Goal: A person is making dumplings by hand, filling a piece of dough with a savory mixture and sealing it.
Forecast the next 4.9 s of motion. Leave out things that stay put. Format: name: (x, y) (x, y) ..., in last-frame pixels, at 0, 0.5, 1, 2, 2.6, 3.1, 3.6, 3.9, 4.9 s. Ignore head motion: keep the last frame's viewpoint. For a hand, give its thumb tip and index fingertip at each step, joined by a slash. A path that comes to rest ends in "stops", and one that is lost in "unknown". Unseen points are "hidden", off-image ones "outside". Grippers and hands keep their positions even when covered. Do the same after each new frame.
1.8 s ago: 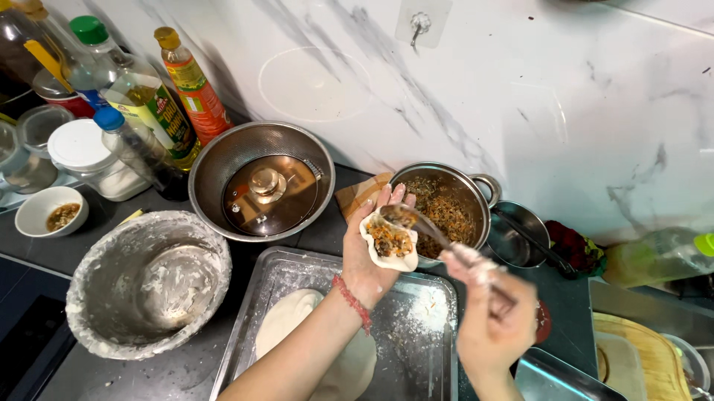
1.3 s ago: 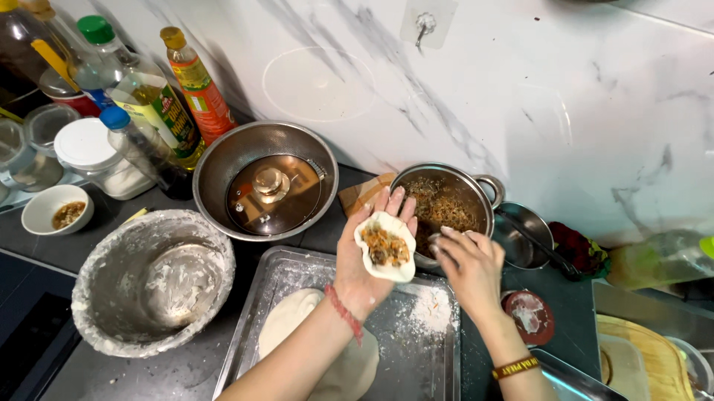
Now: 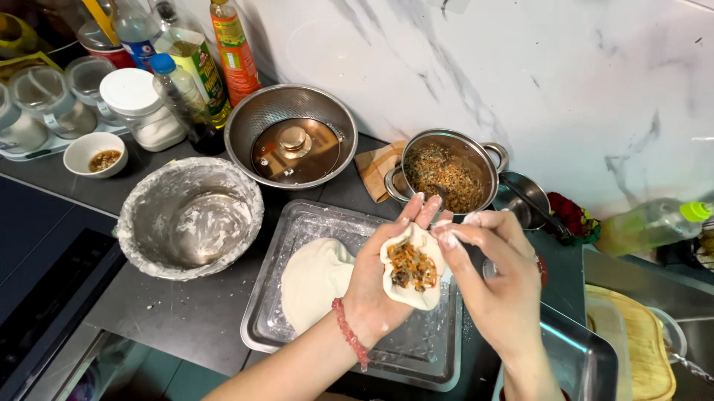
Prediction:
dumpling (white dough wrapper with filling): (412, 265) (412, 266) (417, 271) (424, 283) (427, 287) (430, 290) (429, 289) stops
left hand: (408, 221)/(420, 199) (401, 212)/(433, 197) (414, 219)/(451, 210) (428, 226)/(466, 218) (435, 234)/(471, 229) (437, 236)/(476, 237) (437, 234)/(473, 236) (438, 233)/(473, 235) (436, 228)/(472, 228)
right hand: (449, 239)/(443, 236) (428, 303)/(439, 303) (439, 302)/(442, 290) (437, 290)/(435, 279) (431, 291)/(436, 258) (423, 300)/(429, 257) (430, 301)/(441, 278) (432, 298)/(447, 273) (468, 282)/(470, 271)

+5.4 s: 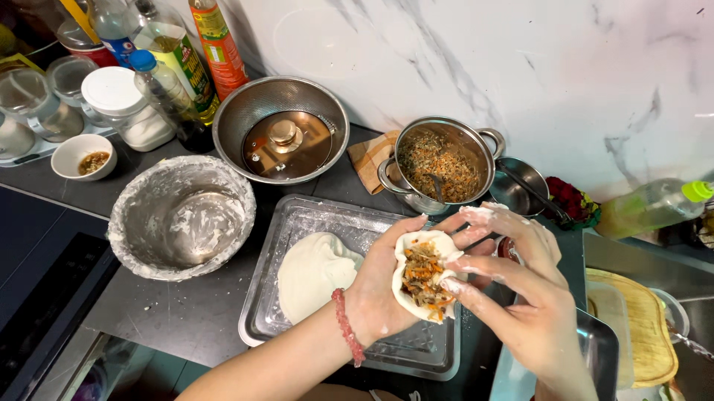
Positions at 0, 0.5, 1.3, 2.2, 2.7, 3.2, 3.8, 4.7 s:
dumpling (white dough wrapper with filling): (425, 275) (417, 262) (411, 266) (413, 262) (413, 261) (415, 261) (420, 269) (418, 269)
left hand: (430, 221)/(467, 215) (414, 211)/(444, 203) (416, 219)/(439, 221) (408, 217)/(436, 207) (409, 213)/(440, 204) (413, 213)/(443, 203) (421, 219)/(454, 208) (417, 216)/(450, 209)
right hand: (452, 279)/(451, 260) (459, 286)/(458, 267) (414, 286)/(415, 277) (444, 286)/(445, 274) (431, 288)/(439, 276) (452, 289)/(457, 270) (449, 275)/(461, 261) (462, 286)/(466, 273)

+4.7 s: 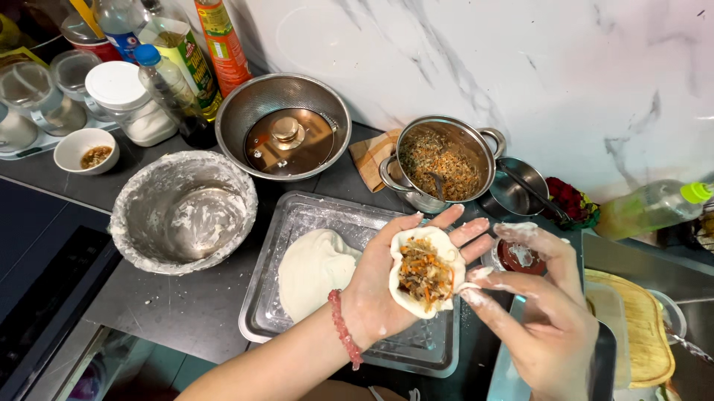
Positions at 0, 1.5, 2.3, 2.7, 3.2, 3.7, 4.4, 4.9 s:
dumpling (white dough wrapper with filling): (425, 271) (402, 266) (431, 289) (434, 291) (439, 294) (439, 300) (437, 293) (430, 295)
left hand: (424, 218)/(458, 211) (397, 218)/(430, 207) (432, 227)/(464, 240) (436, 229)/(480, 235) (453, 241)/(496, 250) (460, 268)/(486, 245) (443, 237)/(459, 232) (434, 232)/(456, 230)
right hand: (469, 289)/(474, 276) (423, 331)/(482, 267) (430, 337)/(451, 254) (429, 340)/(424, 300) (442, 332)/(439, 308) (440, 320)/(447, 290) (434, 303)/(464, 263) (444, 296)/(460, 267)

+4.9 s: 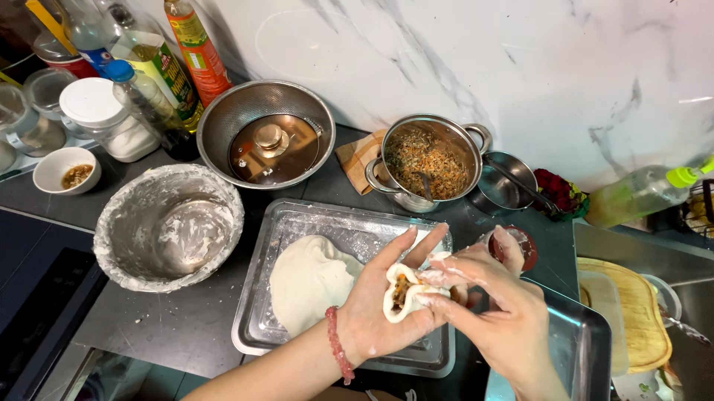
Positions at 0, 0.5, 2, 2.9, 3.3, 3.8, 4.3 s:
dumpling (white dough wrapper with filling): (416, 293) (413, 291) (426, 300) (423, 299) (417, 288) (419, 279) (416, 278)
left hand: (417, 229)/(439, 227) (416, 235)/(443, 255) (438, 265)/(462, 267) (440, 275)/(458, 270) (429, 257)/(442, 222) (410, 228)/(446, 218) (408, 223)/(442, 214)
right hand: (430, 294)/(444, 263) (415, 297)/(419, 263) (435, 290)/(426, 278) (436, 294)/(439, 250) (438, 275)/(431, 266) (433, 276)/(443, 258) (457, 259)/(436, 253)

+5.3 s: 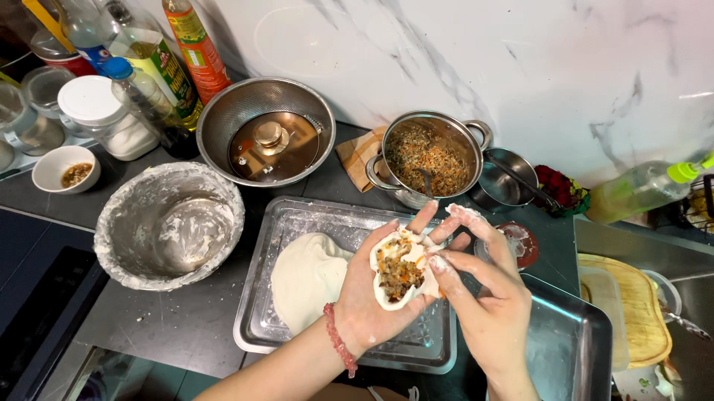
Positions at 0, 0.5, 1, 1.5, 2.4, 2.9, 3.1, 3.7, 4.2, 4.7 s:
dumpling (white dough wrapper with filling): (403, 270) (404, 270) (404, 271) (406, 273) (408, 281) (408, 280) (414, 279) (414, 286) (407, 272) (413, 275)
left hand: (400, 223)/(436, 204) (399, 222)/(436, 205) (398, 223)/(436, 204) (400, 225)/(436, 209) (413, 249)/(430, 204) (422, 259)/(427, 201) (427, 263)/(429, 202) (432, 273)/(420, 207) (421, 241)/(415, 223) (428, 247)/(439, 216)
right hand: (441, 262)/(433, 252) (446, 262)/(437, 255) (446, 261)/(438, 253) (452, 253)/(432, 245) (439, 262)/(440, 254) (442, 263)/(439, 247) (466, 265)/(455, 241) (490, 276)/(462, 216) (391, 325)/(409, 276) (390, 300)/(416, 238)

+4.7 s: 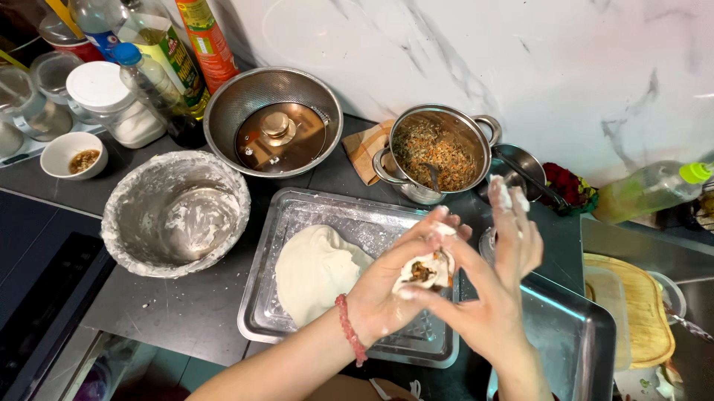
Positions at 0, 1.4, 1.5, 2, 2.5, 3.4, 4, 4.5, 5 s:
dumpling (white dough wrapper with filling): (424, 272) (438, 271) (437, 272) (437, 269) (433, 271) (433, 265) (433, 270) (429, 265) (417, 254)
left hand: (440, 244)/(451, 213) (449, 261)/(458, 204) (449, 260)/(457, 204) (450, 268)/(453, 208) (403, 215)/(455, 204) (432, 227)/(444, 202) (448, 246)/(448, 206) (440, 237)/(437, 202) (415, 223)/(420, 193)
right hand: (400, 297)/(429, 235) (434, 272)/(433, 259) (432, 272)/(437, 256) (432, 278)/(443, 240) (438, 272)/(442, 264) (427, 275)/(439, 226) (432, 269)/(467, 202) (462, 247)/(462, 203) (471, 269)/(496, 215)

